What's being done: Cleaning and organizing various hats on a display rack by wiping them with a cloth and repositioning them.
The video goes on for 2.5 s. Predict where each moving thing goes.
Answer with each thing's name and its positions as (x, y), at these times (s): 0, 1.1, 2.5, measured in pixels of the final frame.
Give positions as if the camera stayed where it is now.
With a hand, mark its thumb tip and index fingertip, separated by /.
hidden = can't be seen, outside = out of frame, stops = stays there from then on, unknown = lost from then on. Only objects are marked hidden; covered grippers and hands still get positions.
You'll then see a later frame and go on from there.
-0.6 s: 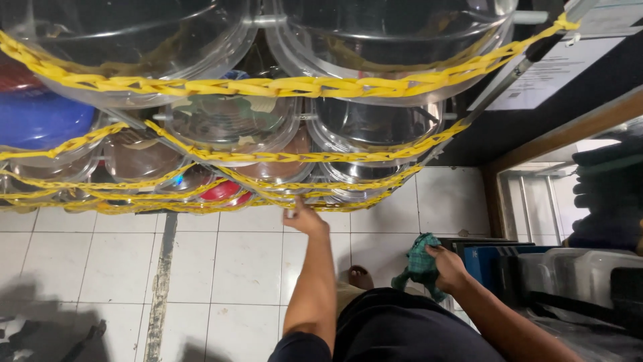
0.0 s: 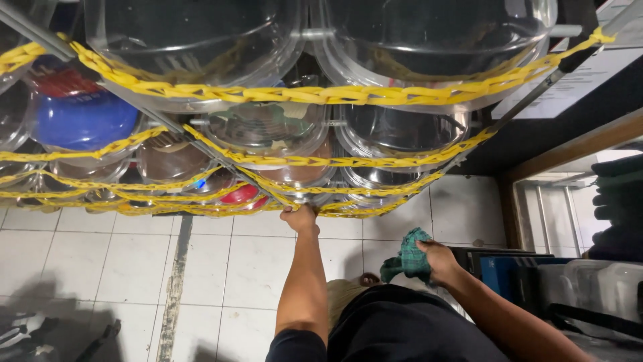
green cloth: (410, 257) (394, 255) (321, 300)
left hand: (308, 204)/(291, 210) (312, 202)/(309, 194) (263, 240)/(270, 228)
right hand: (422, 271)/(420, 238) (402, 246)/(403, 253) (340, 304)/(338, 296)

